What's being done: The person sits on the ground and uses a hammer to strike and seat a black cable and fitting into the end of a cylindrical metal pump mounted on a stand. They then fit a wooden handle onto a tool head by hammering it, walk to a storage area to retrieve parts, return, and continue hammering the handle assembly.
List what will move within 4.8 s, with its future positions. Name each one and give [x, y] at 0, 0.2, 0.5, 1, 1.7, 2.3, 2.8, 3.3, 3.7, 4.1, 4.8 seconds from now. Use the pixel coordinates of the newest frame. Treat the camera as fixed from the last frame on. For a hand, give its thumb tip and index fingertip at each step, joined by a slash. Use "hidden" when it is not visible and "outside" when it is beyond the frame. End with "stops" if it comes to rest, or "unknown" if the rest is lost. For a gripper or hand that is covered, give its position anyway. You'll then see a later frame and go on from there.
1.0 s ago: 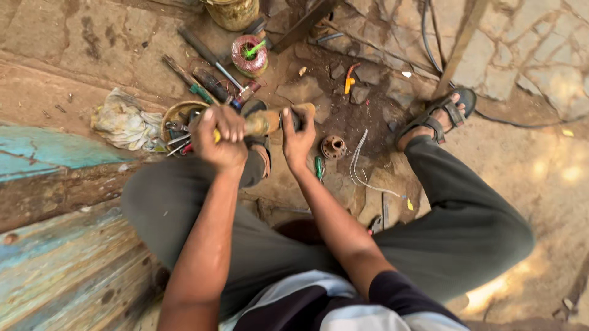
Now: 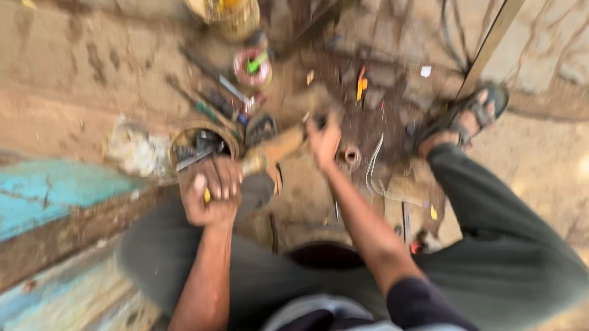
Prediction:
wooden bat-shaped stick with yellow-tipped handle: [264, 157] [262, 159] [259, 158] [253, 156] [253, 156] [255, 155] [251, 151] [255, 147] [253, 147] [248, 144] [259, 144]
small black round fitting: [318, 122] [316, 126] [318, 125] [310, 127] [305, 131] [294, 145] [305, 139] [318, 120] [317, 121] [297, 128] [293, 128]
left hand: [198, 182]/[214, 196] [200, 184]/[214, 197] [197, 186]/[212, 199] [179, 176]/[211, 194] [165, 179]/[208, 193] [162, 184]/[205, 197] [142, 185]/[191, 196] [138, 178]/[189, 194] [136, 183]/[189, 196] [147, 171]/[192, 181] [194, 133]/[216, 152]
right hand: [298, 121]/[308, 116] [297, 123]/[309, 119] [296, 125]/[309, 123] [291, 129]/[302, 125] [291, 131]/[304, 125] [295, 123]/[305, 117] [306, 120]/[318, 115] [312, 108]/[324, 102] [308, 115]/[316, 111] [288, 122]/[299, 117] [286, 111]/[299, 101]

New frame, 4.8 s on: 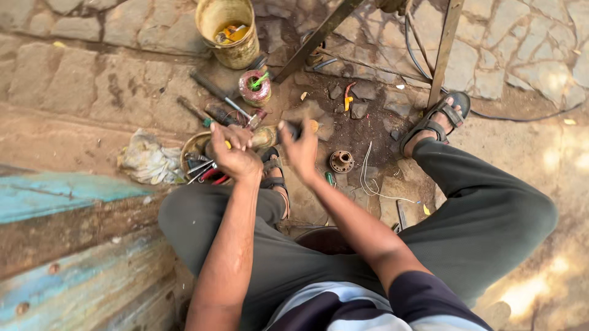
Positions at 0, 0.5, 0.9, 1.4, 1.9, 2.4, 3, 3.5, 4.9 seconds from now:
wooden bat-shaped stick with yellow-tipped handle: [267, 136] [264, 133] [262, 131] [266, 129] [266, 129] [266, 130] [267, 130] [267, 131] [262, 125]
small black round fitting: [293, 131] [288, 129] [291, 115] [303, 116] [303, 120] [305, 118] [290, 137] [291, 137] [290, 124]
left hand: [211, 126]/[230, 144] [209, 125]/[227, 147] [206, 124]/[224, 144] [210, 119]/[227, 140] [208, 121]/[225, 142] [204, 121]/[221, 142] [202, 128]/[220, 147] [199, 129]/[218, 148] [197, 121]/[221, 142]
right hand: [286, 116]/[297, 108] [282, 115]/[291, 109] [281, 117]/[292, 115] [286, 117]/[305, 109] [286, 116]/[300, 109] [288, 115]/[299, 112] [289, 120]/[299, 122] [290, 120]/[303, 118] [278, 119]/[294, 110]

